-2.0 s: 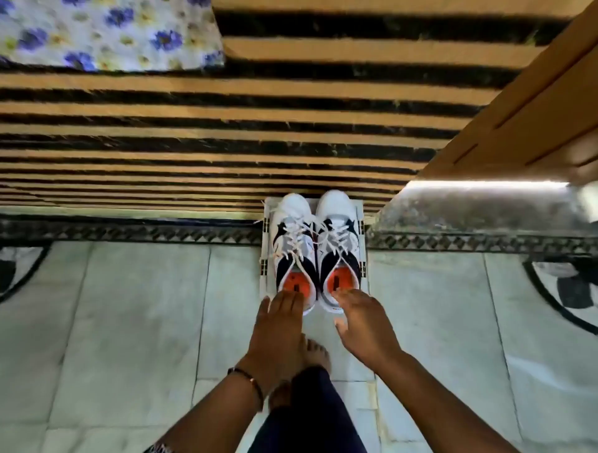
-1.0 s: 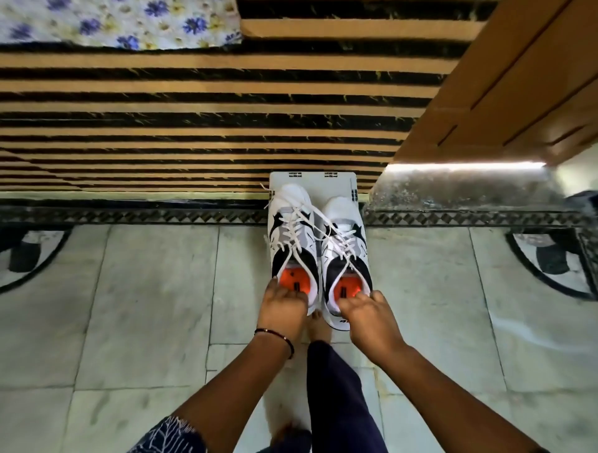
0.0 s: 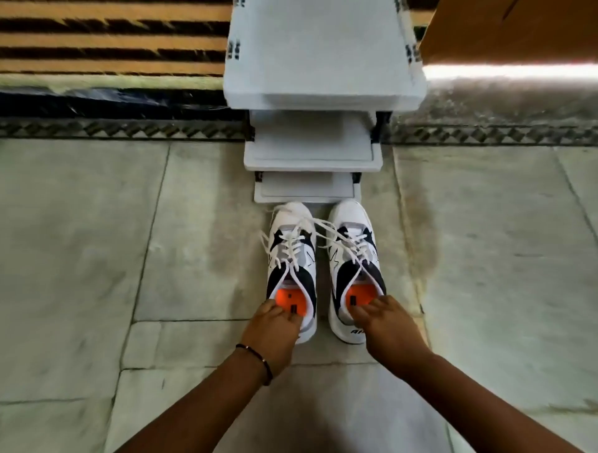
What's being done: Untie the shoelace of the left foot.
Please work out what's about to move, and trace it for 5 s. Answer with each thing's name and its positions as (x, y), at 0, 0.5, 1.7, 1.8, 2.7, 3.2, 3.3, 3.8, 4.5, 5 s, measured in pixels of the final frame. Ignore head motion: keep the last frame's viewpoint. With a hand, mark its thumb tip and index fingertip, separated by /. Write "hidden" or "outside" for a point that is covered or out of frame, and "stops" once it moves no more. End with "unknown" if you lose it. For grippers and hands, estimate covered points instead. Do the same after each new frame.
white and black lace-up sneaker: (292, 269) (292, 283) (296, 322) (296, 325) (294, 313) (292, 314) (291, 316) (291, 323) stops
white and black lace-up sneaker: (355, 268) (339, 287) (343, 321) (343, 321) (360, 304) (363, 300) stops
left hand: (277, 368)/(284, 352) (292, 331)/(296, 324) (294, 312)/(304, 299) (299, 313)/(305, 291) (277, 335)/(276, 290) (276, 302)/(287, 279) (287, 305)/(295, 283) (292, 301)/(291, 310) (288, 317)/(295, 307) (293, 312)/(292, 310)
right hand: (379, 345)/(357, 321) (360, 355)/(346, 345) (292, 315)/(288, 309) (290, 316)/(289, 314) (355, 306)/(353, 275) (300, 306)/(287, 290) (299, 304)/(292, 298) (298, 308)/(292, 306) (301, 316)/(293, 317) (296, 320)/(295, 316)

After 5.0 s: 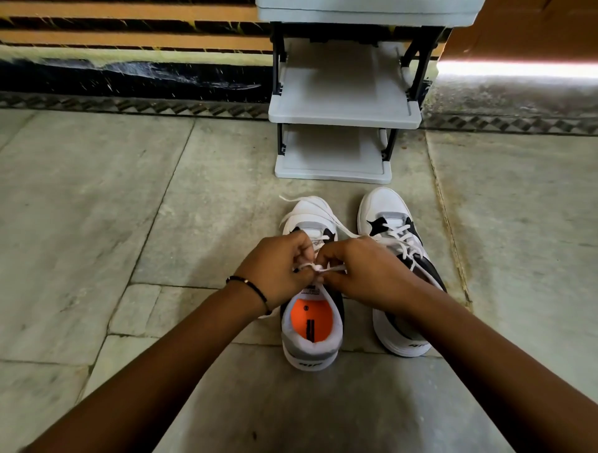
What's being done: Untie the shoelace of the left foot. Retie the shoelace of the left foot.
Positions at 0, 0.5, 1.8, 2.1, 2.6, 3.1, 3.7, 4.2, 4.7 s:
left hand: (313, 266)/(313, 260) (310, 243)/(323, 225) (298, 266)/(296, 267) (291, 261)/(287, 270) (267, 273)/(274, 281) (265, 259)/(277, 259) (255, 254)/(266, 273) (285, 238)/(303, 238) (304, 258)/(306, 244)
right hand: (317, 274)/(316, 271) (322, 254)/(324, 256) (328, 279)/(327, 284) (331, 267)/(326, 274) (351, 283)/(344, 283) (352, 262)/(349, 266) (347, 281)/(352, 291) (324, 235)/(311, 239) (322, 262)/(308, 236)

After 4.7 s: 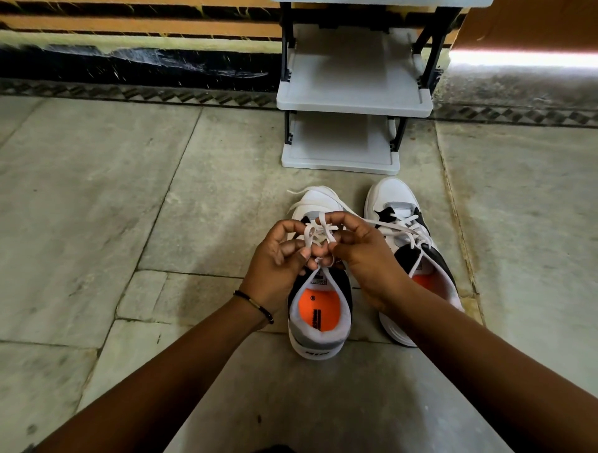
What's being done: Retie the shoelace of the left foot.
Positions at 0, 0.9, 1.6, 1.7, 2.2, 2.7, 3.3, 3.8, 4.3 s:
left hand: (312, 246)/(314, 232) (323, 248)/(325, 240) (319, 245)/(324, 234) (324, 246)/(327, 221) (318, 235)/(328, 228) (319, 243)/(323, 224) (318, 246)/(329, 226) (317, 231)/(326, 229) (280, 245)/(277, 253)
right hand: (330, 250)/(316, 224) (323, 257)/(318, 248) (323, 246)/(311, 239) (326, 246)/(316, 244) (327, 245)/(324, 246) (331, 252)/(323, 249) (320, 249)/(326, 246) (322, 247)/(325, 240) (379, 273)/(366, 269)

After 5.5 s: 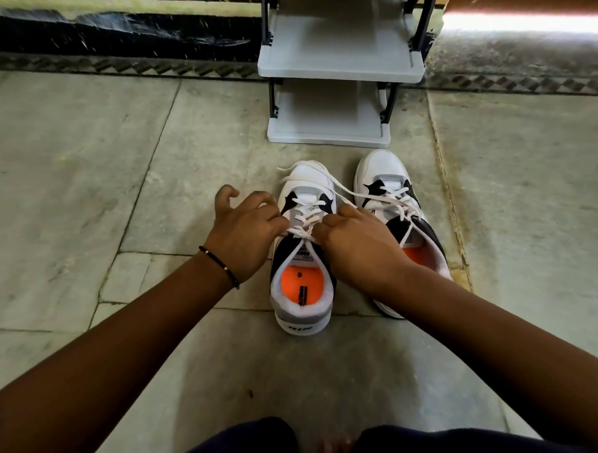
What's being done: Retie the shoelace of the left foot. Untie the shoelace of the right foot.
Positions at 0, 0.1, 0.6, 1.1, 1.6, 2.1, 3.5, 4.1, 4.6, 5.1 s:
white and black lace-up sneaker: (303, 247) (304, 246) (300, 244) (283, 245) (290, 232) stops
white and black lace-up sneaker: (400, 232) (400, 232) (400, 232) (399, 239) (369, 235) (359, 239) (355, 233) (353, 235) (355, 238) (354, 246)
left hand: (260, 230)/(277, 233) (262, 229)/(278, 238) (287, 265)/(283, 221) (264, 243)/(261, 209) (347, 260)/(340, 242) (358, 233)/(356, 214) (359, 241)/(351, 238) (363, 207)/(370, 200) (313, 177)/(324, 169) (321, 199)/(310, 184)
right hand: (336, 252)/(331, 245) (334, 247)/(327, 241) (315, 256)/(314, 253) (407, 212)/(396, 197) (404, 243)/(377, 221) (362, 236)/(368, 234) (377, 213)/(362, 219) (380, 205)/(366, 210) (442, 182)/(431, 203) (406, 219)/(421, 213)

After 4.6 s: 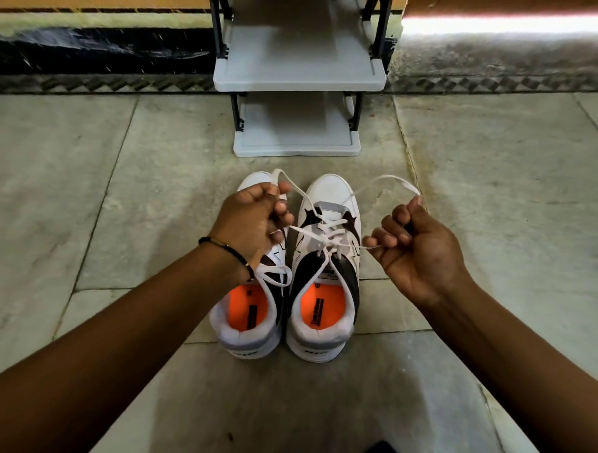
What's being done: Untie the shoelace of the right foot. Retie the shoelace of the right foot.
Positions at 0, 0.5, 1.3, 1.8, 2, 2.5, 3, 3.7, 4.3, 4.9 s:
left hand: (278, 197)/(289, 190) (290, 218)/(278, 202) (292, 247)/(297, 259) (279, 252)/(286, 265) (270, 270)/(285, 269) (261, 274)/(281, 271) (310, 213)/(326, 230) (319, 238)/(350, 228) (330, 251)/(345, 248) (323, 240)/(326, 238)
right hand: (413, 194)/(402, 219) (380, 231)/(395, 223) (351, 257)/(348, 250) (382, 276)/(362, 273) (381, 276)/(360, 275) (375, 268)/(366, 273) (346, 219)/(331, 234) (332, 237)/(315, 217) (332, 229)/(328, 221) (323, 256)/(318, 239)

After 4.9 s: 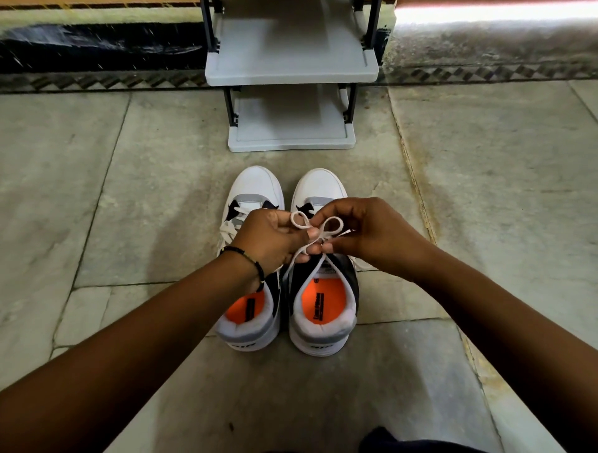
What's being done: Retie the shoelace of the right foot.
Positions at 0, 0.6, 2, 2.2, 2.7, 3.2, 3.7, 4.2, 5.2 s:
left hand: (317, 232)/(320, 230) (326, 235)/(332, 215) (321, 229)/(338, 223) (316, 231)/(336, 231) (325, 251)/(330, 240) (309, 240)/(323, 235) (302, 239)/(319, 234) (294, 236)/(310, 235) (222, 235)/(221, 232)
right hand: (317, 248)/(312, 231) (323, 239)/(319, 245) (326, 240)/(334, 240) (325, 241)/(335, 240) (326, 240)/(332, 230) (339, 258)/(343, 252) (347, 271)/(347, 266) (373, 240)/(369, 241) (359, 275)/(356, 272)

